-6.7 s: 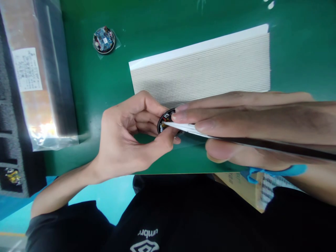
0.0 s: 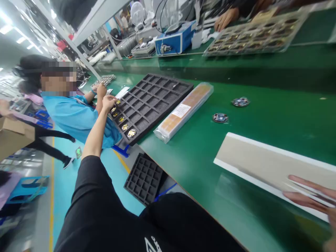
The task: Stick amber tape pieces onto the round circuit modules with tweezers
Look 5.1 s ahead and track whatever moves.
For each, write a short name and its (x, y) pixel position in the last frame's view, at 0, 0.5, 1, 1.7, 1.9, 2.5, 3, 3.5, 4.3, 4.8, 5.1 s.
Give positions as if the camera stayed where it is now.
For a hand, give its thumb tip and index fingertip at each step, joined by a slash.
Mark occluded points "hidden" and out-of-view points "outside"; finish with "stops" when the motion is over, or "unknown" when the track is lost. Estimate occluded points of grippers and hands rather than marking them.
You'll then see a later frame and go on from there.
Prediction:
metal tweezers: hidden outside (303, 230) hidden outside outside outside outside outside outside hidden
round circuit module: (240, 102) (240, 102) (252, 97) (276, 251) (279, 251) (239, 224) (263, 242) (264, 242) (263, 239) (266, 236) (290, 214)
amber tape piece: hidden hidden hidden (322, 235) (322, 235) (322, 235) (322, 235) (322, 235) (303, 219) (311, 219) outside
left hand: (128, 93)/(126, 94) (182, 80)/(172, 84) (252, 101)/(244, 94) (278, 246)/outside (279, 242)/outside (246, 221)/(243, 229) (273, 239)/(275, 244) (271, 238)/(280, 248) (276, 240)/(277, 246) (274, 238)/(282, 244) (313, 231)/(289, 211)

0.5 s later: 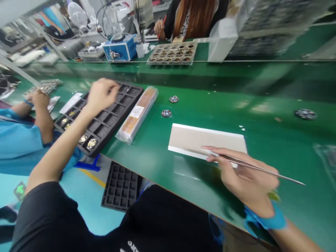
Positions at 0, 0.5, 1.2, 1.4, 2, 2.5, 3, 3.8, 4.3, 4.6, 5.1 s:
metal tweezers: (252, 167) (209, 176) (287, 170) (258, 178) (264, 178) (261, 182) (259, 180) (256, 175) (262, 173) (273, 173) (304, 147)
round circuit module: (174, 99) (181, 98) (202, 200) (204, 199) (181, 195) (196, 201) (197, 200) (196, 197) (198, 193) (199, 170) (219, 142)
amber tape piece: hidden hidden (221, 174) (221, 174) (221, 174) (221, 174) (221, 174) (212, 169) (214, 167) (233, 161) (235, 135)
left hand: (128, 87)/(121, 90) (179, 100)/(174, 95) (205, 194)/(206, 197) (206, 191)/(209, 197) (190, 186)/(189, 193) (204, 190)/(205, 193) (204, 190)/(207, 194) (206, 190)/(206, 194) (205, 189)/(208, 191) (214, 175)/(204, 167) (218, 148)/(216, 135)
right hand: (211, 152)/(204, 152) (196, 173)/(193, 167) (247, 160)/(243, 169) (236, 172)/(228, 172) (240, 170)/(235, 170) (231, 174)/(229, 174) unknown

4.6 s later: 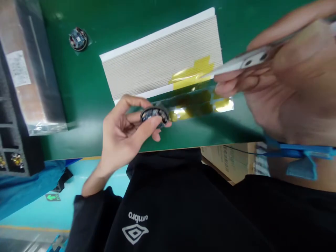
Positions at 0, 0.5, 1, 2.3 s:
round circuit module: (154, 117) (149, 49) (140, 65) (155, 77)
amber tape piece: (191, 75) hidden (161, 41) hidden
left hand: (167, 119)/(154, 113) (156, 61)/(148, 29) (153, 81)/(155, 48) (172, 96)/(171, 56)

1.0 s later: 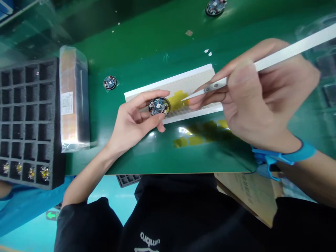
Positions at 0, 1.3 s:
round circuit module: (159, 107) (170, 117)
left hand: (169, 119)/(170, 97) (184, 132)/(183, 104)

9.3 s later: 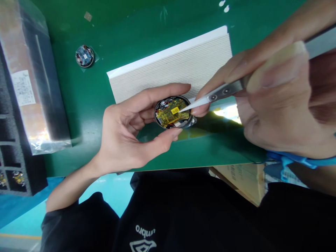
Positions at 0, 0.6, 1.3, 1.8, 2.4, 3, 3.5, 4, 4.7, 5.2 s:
metal tweezers: hidden hidden hidden hidden (216, 74) (234, 67) hidden hidden hidden hidden
round circuit module: (173, 113) (173, 112) (168, 112) (176, 107) (182, 106) (199, 74) hidden hidden hidden hidden
amber tape piece: (172, 113) (172, 112) (172, 112) (175, 108) (182, 106) hidden hidden hidden hidden hidden
left hand: (191, 136)/(198, 92) (194, 139)/(194, 96) (181, 112)/(188, 95) (166, 108)/(187, 80) (178, 117)/(200, 81) (147, 48)/outside outside outside outside unknown

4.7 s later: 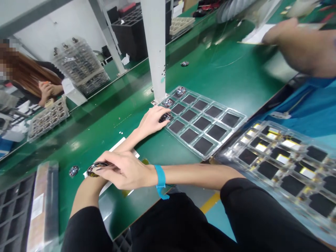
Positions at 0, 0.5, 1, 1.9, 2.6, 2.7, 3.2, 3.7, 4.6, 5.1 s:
metal tweezers: (106, 165) (108, 158) (106, 165) (98, 180) (106, 175) (108, 173) (108, 174) (107, 175) (107, 171) (99, 175)
round circuit module: (94, 169) (96, 162) (96, 170) (84, 195) (99, 194) (100, 194) (100, 194) (100, 194) (99, 195) (90, 180)
amber tape piece: hidden hidden (96, 170) hidden hidden hidden hidden hidden hidden (90, 180)
left hand: (167, 120)/(168, 113) (141, 116)/(146, 116) (95, 172)/(97, 167) (85, 195)/(87, 192) (97, 197)/(99, 195) (97, 197)/(99, 195) (97, 197)/(100, 195) (97, 197)/(100, 196) (97, 196)/(101, 194) (91, 181)/(88, 184)
right hand: (88, 174)/(94, 169) (92, 164)/(95, 163) (90, 171)/(103, 171) (77, 190)/(104, 184) (103, 186)/(101, 181) (105, 186)/(103, 183) (105, 185)/(103, 184) (104, 185)/(102, 184) (102, 183)/(105, 184) (91, 179)/(94, 176)

